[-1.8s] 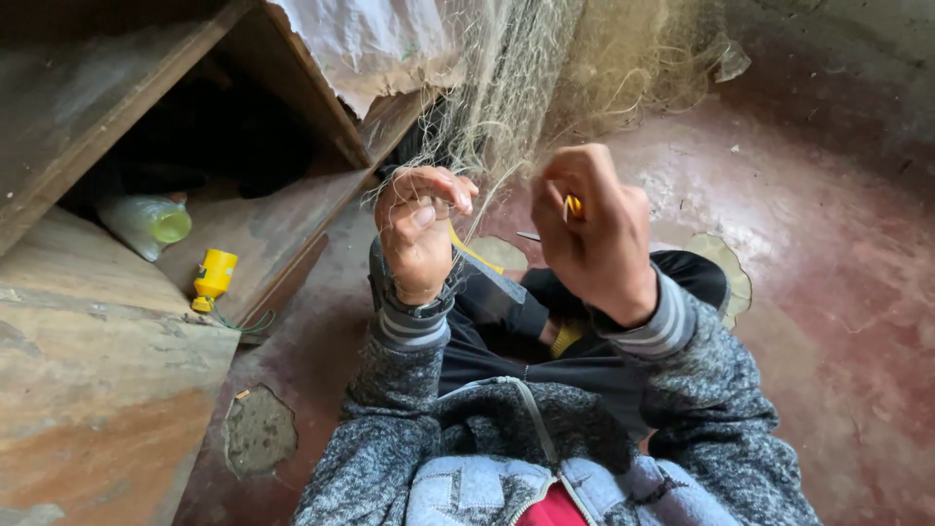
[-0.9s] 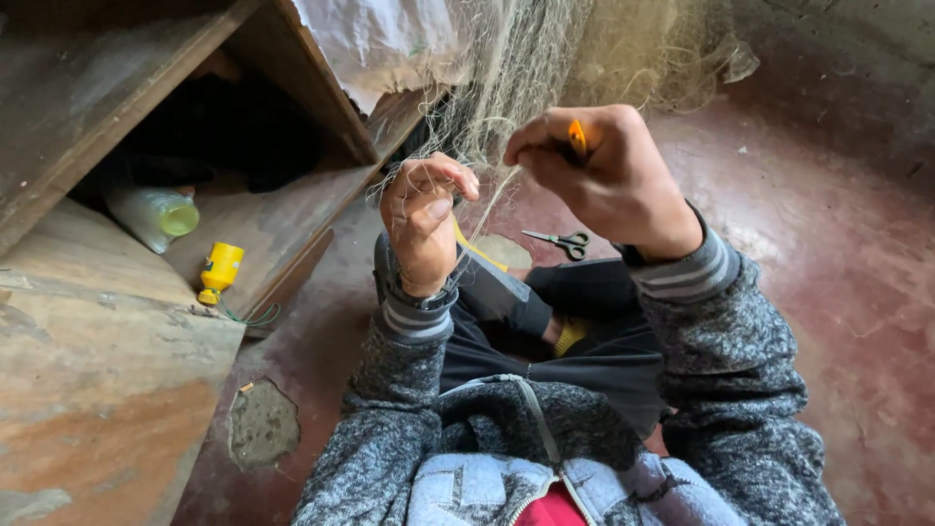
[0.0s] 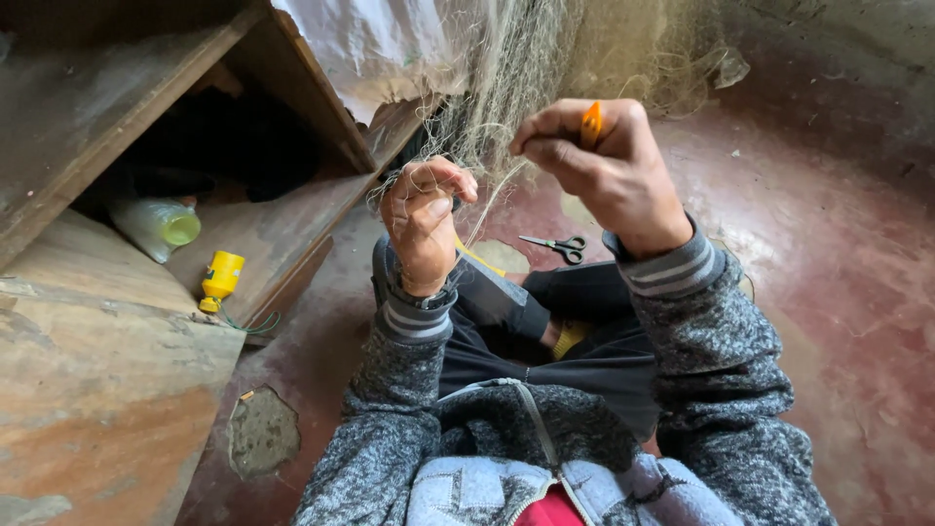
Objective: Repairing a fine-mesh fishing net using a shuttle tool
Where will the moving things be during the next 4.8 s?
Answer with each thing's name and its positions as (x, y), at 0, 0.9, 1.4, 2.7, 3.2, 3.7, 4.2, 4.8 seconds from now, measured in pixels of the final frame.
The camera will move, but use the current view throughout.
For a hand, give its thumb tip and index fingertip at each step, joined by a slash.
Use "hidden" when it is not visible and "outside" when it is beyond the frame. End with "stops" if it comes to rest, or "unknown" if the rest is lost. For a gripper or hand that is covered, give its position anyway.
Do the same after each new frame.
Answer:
orange netting shuttle: (590, 124) (534, 152) (569, 147) (591, 183) (485, 252) (642, 201) (582, 93) (615, 123)
fine-mesh fishing net: (514, 76) (524, 71) (537, 67) (544, 50) (543, 52) (542, 48) (548, 38) (545, 45)
left hand: (446, 203)/(455, 180) (415, 189)/(428, 162) (445, 161)/(437, 140) (452, 128)/(469, 145) (457, 148)/(497, 152) (474, 143)/(484, 157) (499, 152)/(505, 169) (486, 154)/(498, 163)
right hand: (525, 146)/(514, 149) (492, 145)/(477, 137) (518, 129)/(506, 127) (557, 151)/(537, 127) (484, 217)/(473, 201) (600, 156)/(564, 147) (513, 88)/(515, 95) (567, 98)/(548, 112)

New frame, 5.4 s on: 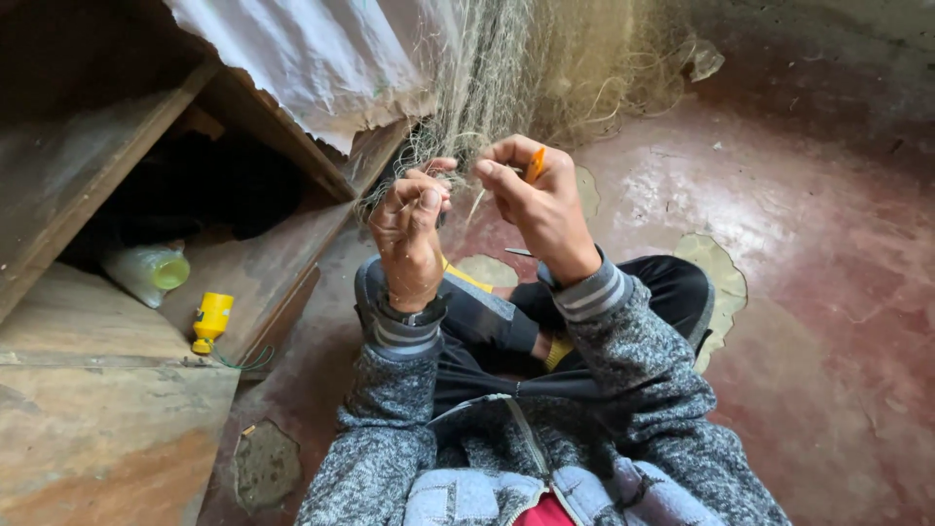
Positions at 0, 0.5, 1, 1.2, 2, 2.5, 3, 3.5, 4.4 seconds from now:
orange netting shuttle: (536, 162) (551, 179) (656, 202) (661, 203) (565, 153) (491, 130) (488, 141) (499, 145) (502, 158)
fine-mesh fishing net: (489, 85) (506, 52) (529, 26) (521, 26) (507, 43) (491, 32) (485, 34) (505, 27) (520, 5)
left hand: (431, 193)/(444, 198) (441, 175)/(455, 187) (451, 144)/(462, 154) (449, 149)/(460, 162) (438, 163)/(456, 174) (441, 157)/(458, 172) (443, 159)/(460, 173) (454, 138)/(470, 153) (468, 122)/(476, 137)
right hand: (479, 164)/(477, 169) (503, 174)/(499, 180) (681, 168)/(625, 168) (695, 169)/(647, 136) (581, 164)/(556, 147) (509, 111)/(492, 117) (506, 117)/(489, 130) (510, 125)/(497, 138) (503, 144)/(490, 147)

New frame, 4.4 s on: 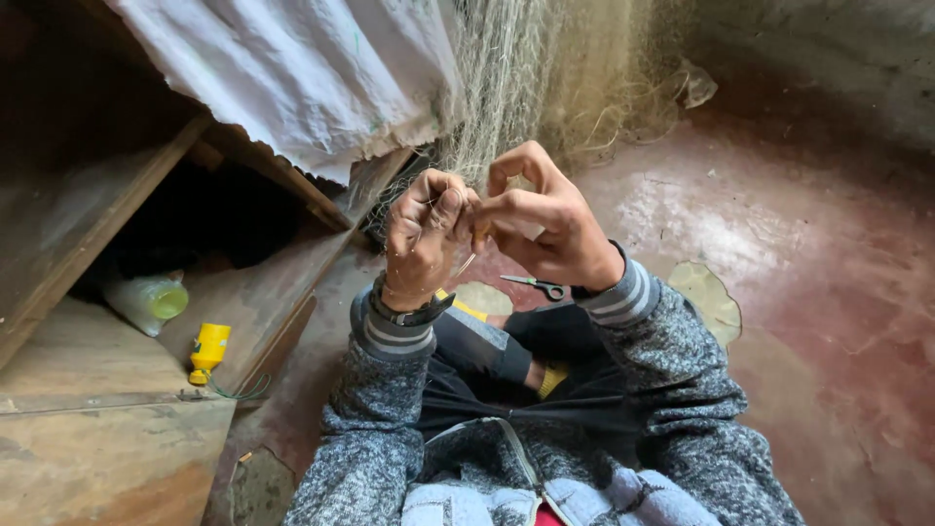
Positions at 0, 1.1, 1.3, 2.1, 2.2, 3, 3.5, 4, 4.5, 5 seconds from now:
orange netting shuttle: (484, 234) (526, 210) (526, 205) (575, 278) (586, 289) (654, 283) (568, 230) (486, 180) (493, 149) (517, 144)
fine-mesh fishing net: (500, 88) (496, 113) (496, 110) (501, 122) (500, 124) (474, 126) (465, 126) (460, 88) (473, 62) (481, 52)
left hand: (451, 193)/(460, 205) (404, 228)/(427, 249) (422, 215)/(429, 234) (411, 214)/(429, 216) (412, 220)/(434, 221) (400, 244)/(410, 236) (394, 238)/(403, 224) (371, 193)/(367, 193) (407, 134)/(403, 150) (417, 123)/(409, 139)
right hand: (485, 218)/(471, 225) (496, 219)/(483, 216) (493, 208)/(485, 207) (537, 264)/(537, 233) (551, 266)/(553, 239) (609, 274)/(604, 280) (571, 215)/(557, 216) (430, 185)/(430, 187) (447, 156)/(448, 161) (472, 148)/(476, 153)

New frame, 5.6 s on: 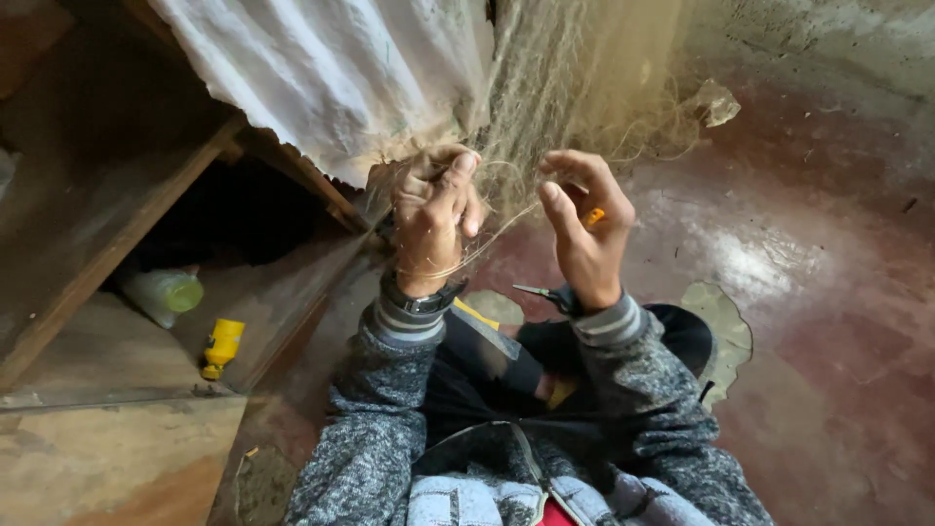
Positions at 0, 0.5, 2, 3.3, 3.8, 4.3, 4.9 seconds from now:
orange netting shuttle: (593, 218) (574, 257) (622, 267) hidden hidden (451, 314) (490, 353)
fine-mesh fishing net: (533, 88) (503, 108) (479, 139) (477, 131) (472, 137) (471, 137) (481, 145)
left hand: (468, 160)/(478, 158) (439, 177)/(451, 176) (421, 204)/(433, 205) (415, 218)/(426, 217) (406, 228)/(420, 232) (410, 232)/(424, 234) (457, 263)/(460, 256)
right hand: (539, 182)/(542, 154) (513, 253)/(506, 246) (662, 221)/(630, 249) (447, 239)/(439, 236) (446, 245)/(430, 244) (438, 262)/(430, 264) (475, 270)/(468, 271)

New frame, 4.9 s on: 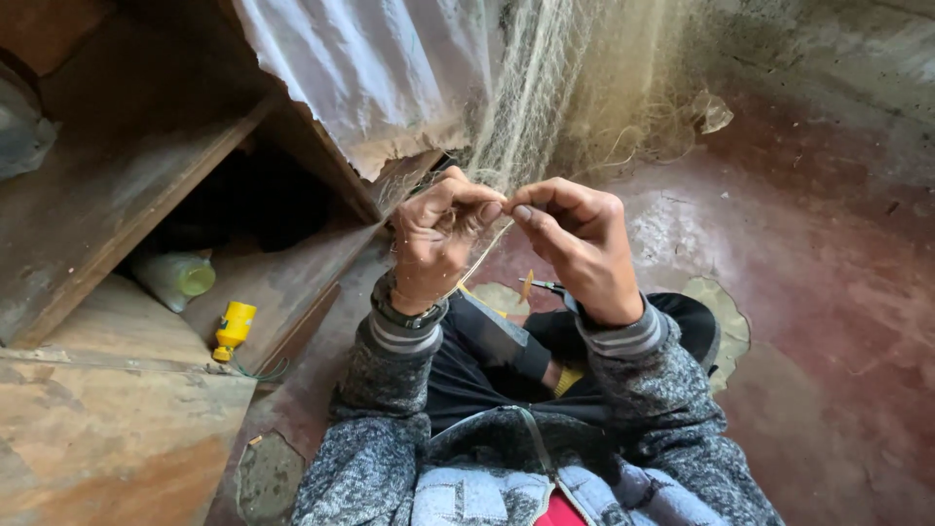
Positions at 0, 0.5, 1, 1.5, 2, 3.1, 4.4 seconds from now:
orange netting shuttle: (526, 286) (518, 305) (570, 250) hidden hidden hidden (514, 310)
fine-mesh fishing net: (526, 91) (528, 98) (520, 114) (526, 117) (533, 124) (493, 133) (491, 129)
left hand: (497, 203)/(501, 196) (496, 210)/(500, 214) (368, 250)/(445, 195) (386, 276)/(435, 222) (347, 243)/(459, 246) (322, 283)/(406, 254) (449, 212)/(456, 202)
right hand: (514, 208)/(507, 210) (525, 217)/(515, 219) (619, 185)/(605, 180) (516, 215)/(513, 220) (532, 222)/(528, 233) (496, 286)/(483, 285) (598, 312)/(590, 306)

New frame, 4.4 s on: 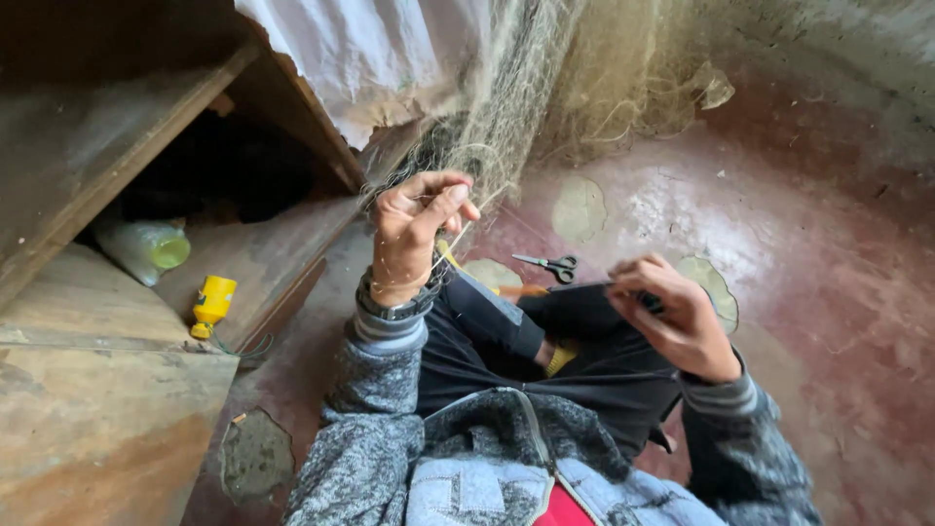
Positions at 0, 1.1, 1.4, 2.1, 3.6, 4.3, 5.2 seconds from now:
orange netting shuttle: (523, 291) (635, 282) (640, 184) (488, 169) (402, 429) (391, 419) (534, 193)
fine-mesh fishing net: (508, 91) (491, 87) (512, 90) (504, 70) (523, 114) (519, 115) (512, 108)
left hand: (459, 184)/(465, 172) (404, 179)/(416, 183) (445, 193)/(455, 199) (457, 202)/(461, 207) (481, 206)/(494, 222) (478, 207)/(498, 222) (477, 198)/(489, 216)
right hand: (613, 295)/(604, 289) (637, 291)/(624, 279) (655, 181)/(645, 171) (511, 165)/(480, 152) (414, 427)/(398, 426) (401, 415)/(390, 414) (532, 190)/(522, 181)

